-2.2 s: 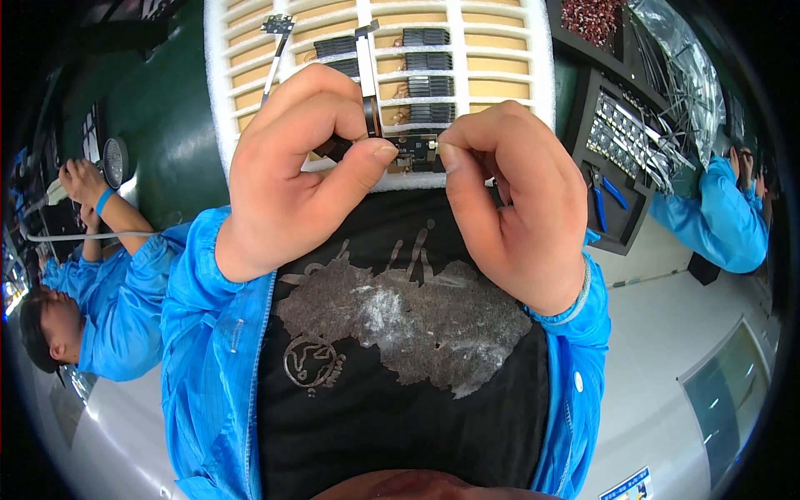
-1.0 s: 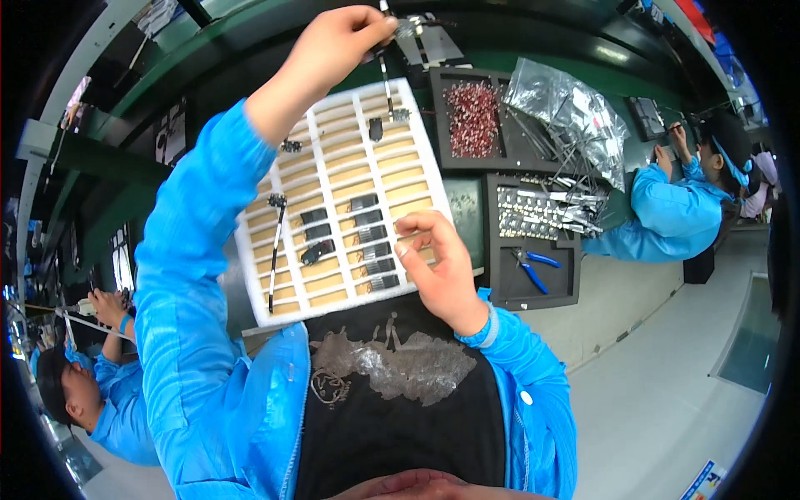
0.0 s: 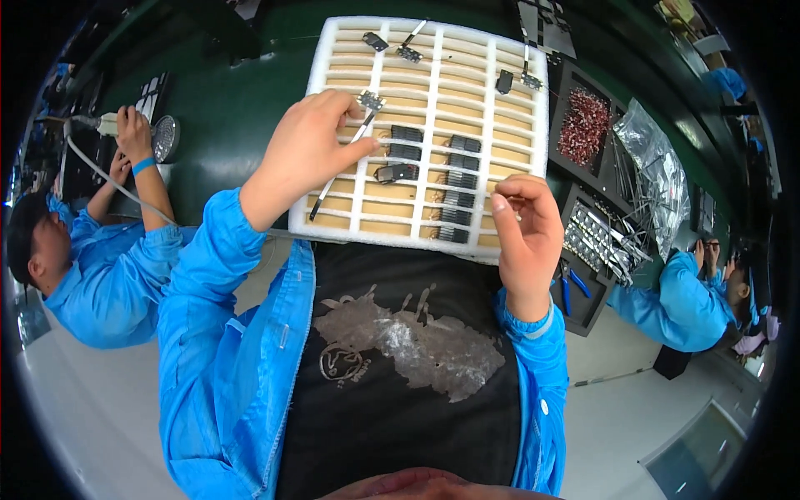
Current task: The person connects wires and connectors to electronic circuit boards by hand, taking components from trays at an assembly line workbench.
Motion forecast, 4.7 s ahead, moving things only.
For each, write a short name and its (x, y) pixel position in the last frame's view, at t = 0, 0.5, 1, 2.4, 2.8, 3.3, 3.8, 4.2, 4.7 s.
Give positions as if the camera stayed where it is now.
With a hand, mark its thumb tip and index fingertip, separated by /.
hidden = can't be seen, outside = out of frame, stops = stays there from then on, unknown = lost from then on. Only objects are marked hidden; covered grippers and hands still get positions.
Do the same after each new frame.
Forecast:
small circuit board with ribbon cable: (370, 101) (378, 104) (461, 184) (477, 202) (477, 201) (462, 212) stops
black speaker module with thin wires: (396, 172) (396, 172) hidden (394, 173) (391, 172) (394, 184) (396, 181) (386, 189) (406, 189)
left hand: (368, 138)/(353, 116) (376, 112)/(369, 103) (445, 185)/(437, 166) (381, 179)/(394, 166) (387, 174)/(392, 168) (420, 195)/(422, 188) (422, 194)/(428, 185) (413, 206)/(411, 196) (431, 198)/(431, 193)
right hand: (494, 201)/(501, 190) (456, 197)/(459, 182) (456, 199)/(468, 183) (482, 208)/(486, 192) (480, 207)/(482, 186) (462, 220)/(464, 195) (464, 221)/(464, 198) (460, 224)/(461, 200) (457, 225)/(463, 204)

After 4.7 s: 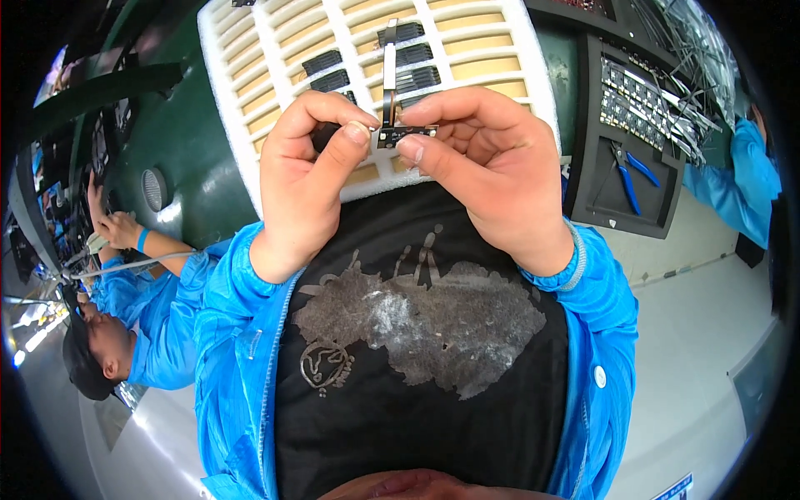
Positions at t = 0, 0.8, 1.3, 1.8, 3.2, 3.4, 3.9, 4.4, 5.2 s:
small circuit board with ribbon cable: (405, 135) (406, 138) (405, 137) (407, 134) (418, 129) (420, 126) (417, 132) (418, 133) (426, 129)
black speaker module with thin wires: (325, 135) (332, 152) (330, 151) (330, 143) (342, 137) (346, 135) (342, 143) (342, 141) (335, 135)
left hand: (360, 129)/(361, 122) (368, 141)/(365, 133) (368, 138)/(363, 136) (372, 132)/(367, 136) (377, 134)/(368, 105) (380, 135)/(378, 102) (374, 135)/(377, 121) (377, 136)/(385, 111) (368, 125)/(384, 128)
right hand: (411, 150)/(407, 117) (414, 149)/(411, 123) (411, 149)/(411, 123) (413, 146)/(412, 124) (422, 142)/(420, 117) (426, 141)/(423, 116) (423, 146)/(424, 118) (424, 147)/(426, 120) (430, 145)/(432, 116)

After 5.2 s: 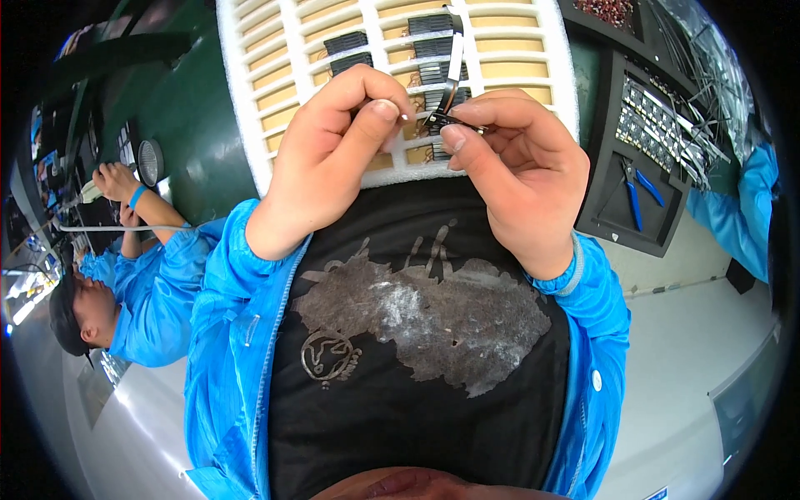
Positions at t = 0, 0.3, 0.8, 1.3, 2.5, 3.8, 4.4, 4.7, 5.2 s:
small circuit board with ribbon cable: (451, 122) (450, 123) (447, 123) (446, 123) (456, 136) (417, 150) (417, 144) (420, 138) (448, 151)
black speaker module with thin wires: (355, 117) (356, 120) (370, 124) (376, 124) (385, 134) (363, 135) (364, 129) (360, 121) (381, 124)
tiny red-wired component with white plug: hidden hidden hidden hidden hidden hidden (679, 42) (665, 12) (463, 95)
left hand: (392, 111)/(407, 117) (397, 112)/(407, 99) (408, 116)/(410, 110) (414, 115)/(408, 111) (423, 130)/(424, 127) (400, 139)/(387, 133) (396, 137)/(385, 132) (403, 132)/(390, 126) (428, 139)/(414, 135)
right hand: (454, 140)/(460, 110) (453, 141)/(459, 112) (449, 142)/(455, 114) (446, 143)/(452, 114) (460, 152)/(461, 131) (617, 22)/(623, 24) (668, 15)/(675, 18) (666, 16)/(667, 16) (472, 113)/(482, 100)

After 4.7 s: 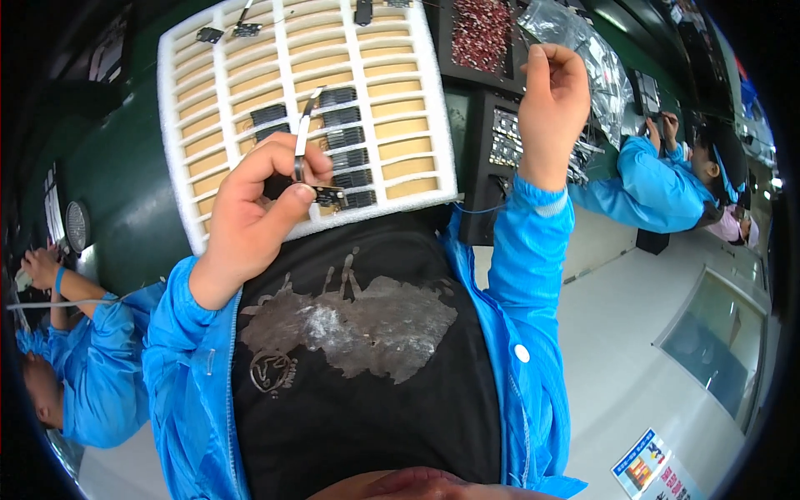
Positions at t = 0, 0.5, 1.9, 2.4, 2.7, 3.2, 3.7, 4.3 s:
small circuit board with ribbon cable: (325, 195) (347, 203) (329, 187) stops
black speaker module with thin wires: (278, 185) (295, 187) (270, 184) (270, 185) (270, 185) (269, 190) stops
tiny red-wired component with white plug: (532, 47) (356, 158) (347, 178) (347, 185) (344, 187) (340, 191) stops
left hand: (311, 191)/(301, 187) (331, 195)/(321, 193) (313, 176)/(299, 181) (309, 178)/(293, 180) (300, 185)/(293, 180) (298, 190)/(292, 187) stops
right hand: (532, 52)/(534, 50) (364, 170)/(371, 160) (381, 179)/(365, 168) (372, 186)/(363, 177) (375, 187)/(362, 180) (376, 187)/(360, 183) (374, 189)/(359, 182) (369, 189)/(357, 183)

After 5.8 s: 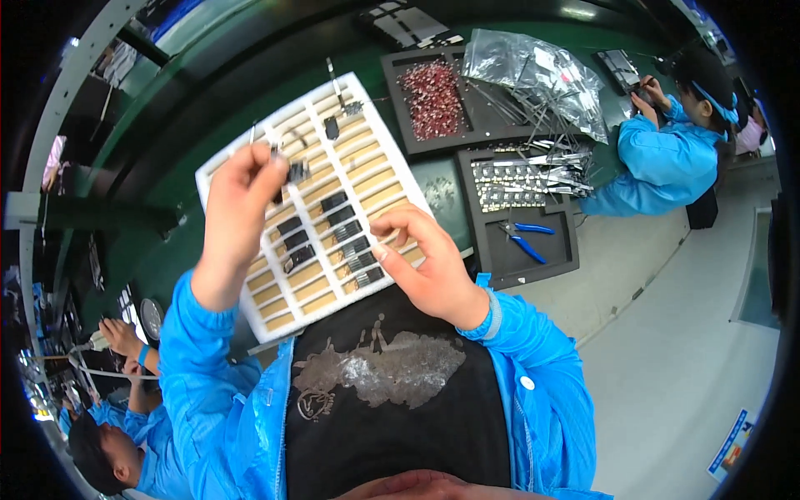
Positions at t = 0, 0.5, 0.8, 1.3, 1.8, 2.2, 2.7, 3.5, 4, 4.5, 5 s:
small circuit board with ribbon cable: (295, 171) (376, 7) hidden hidden hidden hidden hidden hidden hidden hidden hidden
long panel of circuit boards with ribbon cables: (508, 175) (508, 175) (508, 175) (508, 175) (508, 175) (498, 171) (378, 253) (350, 279) (353, 272) stops
left hand: (284, 162)/(281, 174) (371, 3)/(352, 21) (350, 109)/(364, 80) (341, 305)/(362, 257) (341, 313)/(348, 266) (335, 313)/(339, 271) (333, 280)/(348, 277) (309, 287)/(323, 293) (314, 292)/(325, 293) (315, 305)/(321, 300) (315, 309)/(322, 306)
right hand: (382, 252)/(379, 227) (408, 267)/(412, 267) (459, 261)/(463, 256) (521, 234)/(534, 211) (505, 177)/(505, 162) (513, 176)/(509, 162) (397, 271)/(373, 257) (366, 286)/(338, 286) (368, 281)/(340, 282) (373, 274)/(345, 277) (368, 279)/(340, 280)

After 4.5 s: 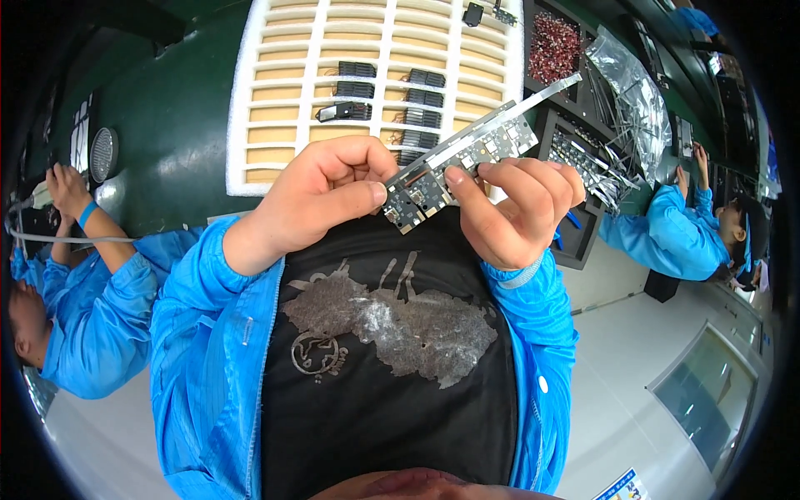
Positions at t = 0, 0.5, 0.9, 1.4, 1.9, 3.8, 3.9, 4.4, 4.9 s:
long panel of circuit boards with ribbon cables: (456, 167) (453, 169) (452, 169) (457, 171) (459, 167) (365, 122) (363, 123) (371, 131) (377, 127)
left hand: (385, 190)/(394, 187) (381, 196)/(388, 195) (386, 210)/(394, 200) (411, 247)/(407, 223) (408, 238)/(404, 223) (363, 141)/(378, 114) (361, 140)/(375, 116) (364, 147)/(376, 126) (363, 149)/(382, 119)
right hand: (464, 185)/(453, 174) (459, 187)/(451, 175) (461, 182)/(458, 174) (463, 183)/(466, 170) (464, 184)/(467, 174) (559, 98)/(565, 97) (553, 91)/(559, 93) (569, 109)/(574, 105) (568, 104)/(572, 103)

